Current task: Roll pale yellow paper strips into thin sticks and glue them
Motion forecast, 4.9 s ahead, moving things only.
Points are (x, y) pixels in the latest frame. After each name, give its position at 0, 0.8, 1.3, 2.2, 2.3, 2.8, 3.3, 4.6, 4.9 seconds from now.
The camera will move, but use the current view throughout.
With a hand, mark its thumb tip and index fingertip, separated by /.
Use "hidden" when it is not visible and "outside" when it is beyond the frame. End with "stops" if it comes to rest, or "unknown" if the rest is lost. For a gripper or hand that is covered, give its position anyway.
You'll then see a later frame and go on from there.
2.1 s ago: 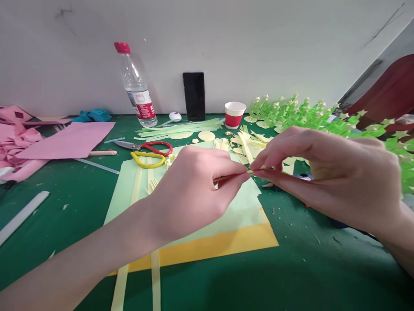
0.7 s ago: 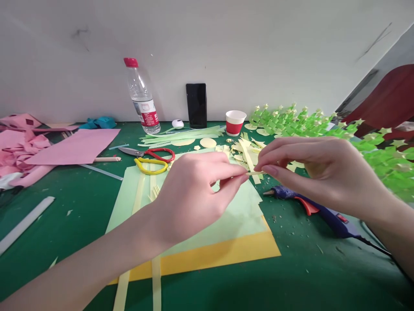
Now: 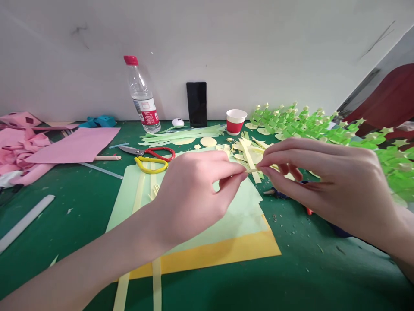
thin rolled pale yellow paper stick: (246, 171) (247, 178) (247, 179) (239, 178) (239, 179) (241, 184) (243, 181) (245, 175) (240, 180)
left hand: (239, 171)/(244, 187) (242, 178)/(246, 196) (240, 178)/(247, 193) (235, 179)/(242, 192) (238, 182)/(245, 194) (243, 186)/(249, 198) (243, 182)/(245, 198) (252, 174)/(263, 178) (250, 175)/(257, 179)
right hand: (266, 165)/(261, 176) (257, 170)/(250, 182) (260, 172)/(256, 183) (281, 148)/(283, 163) (276, 147)/(284, 164) (260, 160)/(258, 160) (256, 183)/(253, 199) (262, 169)/(259, 178) (261, 174)/(259, 182)

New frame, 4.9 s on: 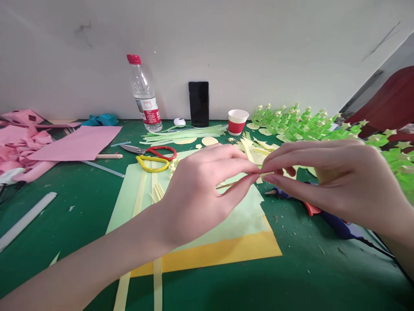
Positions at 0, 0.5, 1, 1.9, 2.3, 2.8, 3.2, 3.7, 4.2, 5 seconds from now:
thin rolled pale yellow paper stick: (243, 180) (245, 184) (242, 187) (253, 184) (255, 186) (245, 195) (248, 187) (253, 184) (246, 188) (253, 185)
left hand: (254, 174)/(260, 179) (252, 176)/(255, 186) (249, 174)/(250, 185) (255, 180)/(257, 183) (254, 182)/(250, 192) (234, 171)/(216, 190) (254, 180)/(260, 193) (253, 182)/(261, 190) (253, 177)/(260, 187) (255, 176)/(265, 188)
right hand: (264, 173)/(262, 182) (264, 177)/(263, 189) (265, 178)/(264, 191) (263, 177)/(263, 190) (260, 184)/(259, 196) (264, 180)/(271, 193) (261, 182)/(269, 192) (254, 187)/(261, 193) (249, 193)/(251, 194) (247, 186)/(253, 201)

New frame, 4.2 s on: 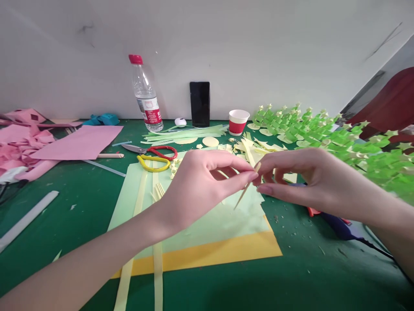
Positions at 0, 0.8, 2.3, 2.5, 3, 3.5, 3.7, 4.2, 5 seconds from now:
thin rolled pale yellow paper stick: (246, 187) (253, 184) (264, 187) (265, 186) (262, 186) (259, 190) (257, 179) (251, 171) (203, 214)
left hand: (253, 176)/(260, 186) (255, 175)/(265, 187) (251, 166)/(255, 177) (244, 152)/(249, 168) (254, 176)/(256, 185) (246, 160)/(243, 190) (238, 158)/(237, 160) (253, 175)/(254, 187) (194, 196)/(202, 207)
right hand: (249, 192)/(251, 193) (247, 185)/(253, 200) (252, 186)/(270, 199) (253, 185)/(270, 197) (248, 188)/(255, 197) (248, 192)/(261, 204) (248, 188)/(259, 196) (259, 163)/(260, 168) (256, 164)/(255, 164)

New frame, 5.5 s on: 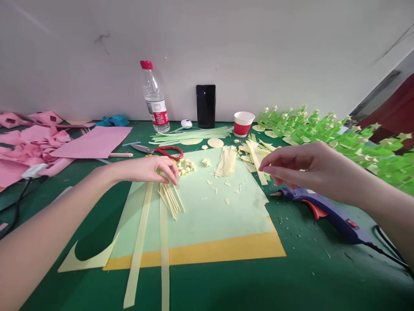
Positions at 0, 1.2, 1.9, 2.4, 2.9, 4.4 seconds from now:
left hand: (170, 182)/(178, 191) (163, 195)/(168, 198) (171, 196)/(172, 202) (175, 193)/(178, 198) (174, 194)/(176, 199) (191, 196)/(191, 207)
right hand: (263, 170)/(258, 176) (263, 172)/(260, 182) (261, 173)/(261, 184) (261, 175)/(261, 185) (256, 175)/(255, 183) (228, 171)/(225, 162)

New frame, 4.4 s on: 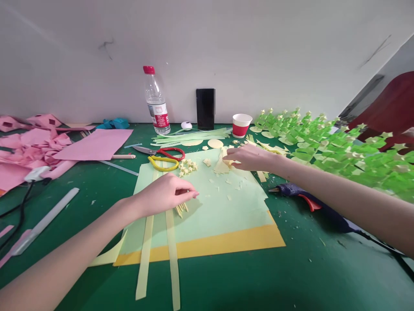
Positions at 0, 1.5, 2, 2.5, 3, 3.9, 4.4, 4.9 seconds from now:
flat pale yellow paper strip: (224, 161) (289, 233) (286, 227) (283, 227) (280, 225) (275, 221) (272, 216) (271, 221)
left hand: (196, 193)/(195, 203) (262, 199)/(266, 210) (262, 203)/(271, 202) (261, 204)/(269, 208) (268, 213)/(264, 211) (261, 209)/(257, 212) (260, 205)/(261, 212) (270, 223)/(246, 221)
right hand: (228, 170)/(225, 162) (257, 207)/(288, 211) (259, 206)/(288, 215) (255, 203)/(287, 216) (256, 202)/(289, 216) (261, 208)/(280, 225) (262, 207)/(279, 223) (268, 215)/(267, 232)

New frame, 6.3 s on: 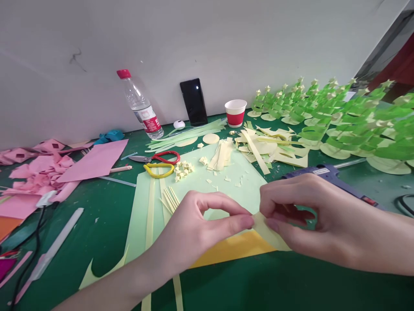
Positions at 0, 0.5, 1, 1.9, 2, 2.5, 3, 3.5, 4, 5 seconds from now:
flat pale yellow paper strip: (274, 237) (279, 245) (280, 243) (273, 252) (264, 235) (277, 257) (275, 263) (262, 277) (269, 271) (258, 274)
left hand: (261, 225)/(258, 234) (265, 242)/(258, 237) (258, 229)/(262, 233) (269, 229)/(261, 246) (246, 196)/(262, 236) (277, 243)/(282, 225) (279, 247)/(276, 235) (284, 266)/(251, 242) (287, 252)/(272, 252) (270, 226)/(277, 246)
right hand: (272, 222)/(291, 238) (276, 227)/(290, 244) (267, 223)/(283, 242) (259, 224)/(264, 239) (254, 218)/(261, 233) (252, 212)/(260, 226) (255, 203)/(257, 227) (257, 227)/(261, 238) (254, 217)/(264, 233) (250, 219)/(255, 227)

